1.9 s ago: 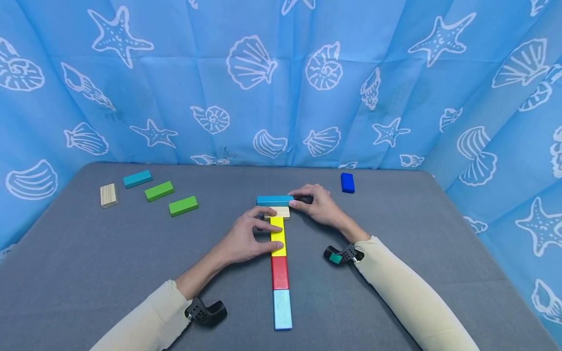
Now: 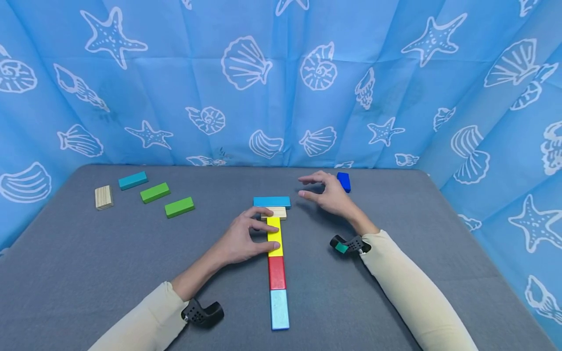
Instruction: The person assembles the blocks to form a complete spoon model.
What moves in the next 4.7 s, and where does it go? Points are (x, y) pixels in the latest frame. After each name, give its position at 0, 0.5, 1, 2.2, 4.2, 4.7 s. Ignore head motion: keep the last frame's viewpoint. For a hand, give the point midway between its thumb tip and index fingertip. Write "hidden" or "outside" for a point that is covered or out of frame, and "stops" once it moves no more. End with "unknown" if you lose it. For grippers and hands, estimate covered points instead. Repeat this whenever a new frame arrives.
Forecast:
dark blue block: (344, 181) (344, 181) (344, 181) (344, 181) (287, 185) (287, 187)
right hand: (305, 187) (329, 175) (345, 175) (350, 180) (293, 185) (294, 186)

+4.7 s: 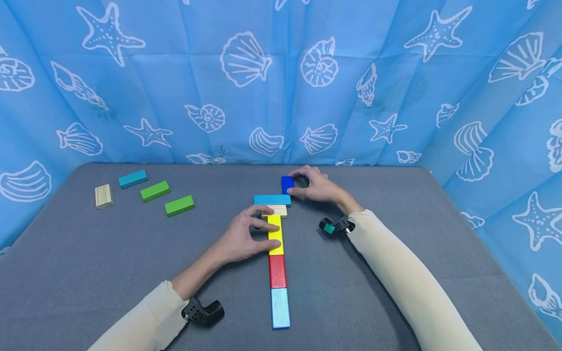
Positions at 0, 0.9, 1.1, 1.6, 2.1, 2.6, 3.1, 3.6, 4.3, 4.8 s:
left hand: (284, 237) (284, 237) (284, 237) (284, 237) (284, 237) (284, 237) (257, 204) (187, 175) (106, 180) (99, 186)

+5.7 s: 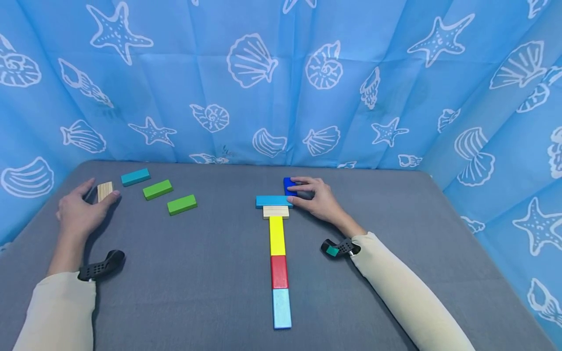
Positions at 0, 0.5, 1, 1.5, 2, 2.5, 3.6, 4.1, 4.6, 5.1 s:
plain wooden block: (105, 191) (106, 192) (107, 191) (108, 191) (111, 179) (138, 168) (215, 178) (247, 183) (256, 184) (257, 185)
left hand: (105, 185) (109, 188) (110, 188) (111, 189) (115, 178) (144, 167) (222, 178) (254, 183) (263, 183) (264, 184)

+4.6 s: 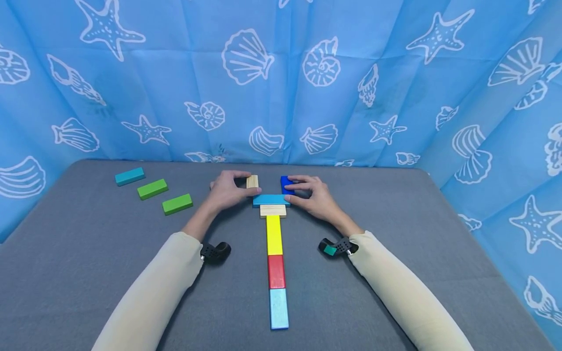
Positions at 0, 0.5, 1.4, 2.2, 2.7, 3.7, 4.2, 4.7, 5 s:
left hand: (260, 182) (261, 183) (261, 184) (261, 182) (260, 182) (253, 179) (232, 179) (204, 185) (196, 193)

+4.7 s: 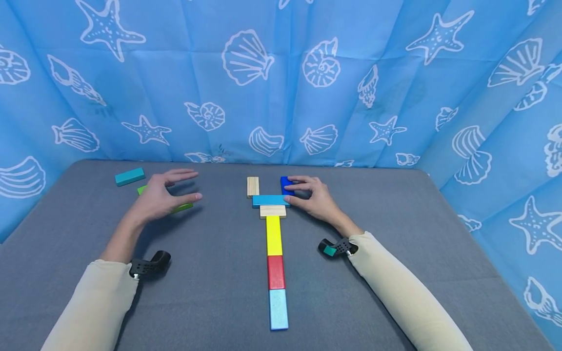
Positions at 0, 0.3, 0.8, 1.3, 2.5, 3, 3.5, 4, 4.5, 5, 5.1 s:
green block: (182, 207) (182, 207) (182, 207) (179, 203) (184, 203) (184, 202) (184, 202) (196, 194) (209, 193) (236, 187) (242, 185)
left hand: (204, 185) (196, 193) (194, 201) (197, 202) (183, 199) (182, 204) (183, 203) (195, 197) (209, 195) (235, 188) (241, 187)

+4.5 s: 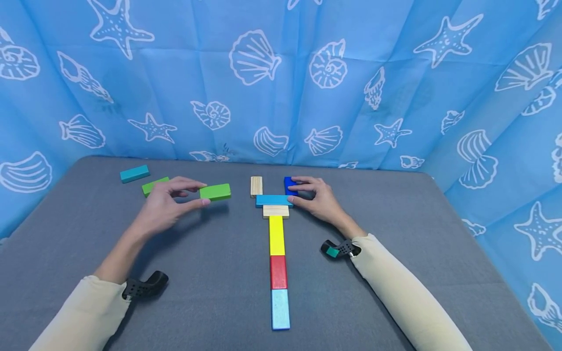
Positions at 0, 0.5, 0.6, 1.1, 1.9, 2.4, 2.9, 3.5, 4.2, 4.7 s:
green block: (215, 192) (241, 186) (247, 184) (270, 185) (275, 187) stops
left hand: (214, 194) (239, 188) (245, 186) (268, 185) (273, 186) (273, 186) (273, 188) (273, 189) (264, 179) (230, 175)

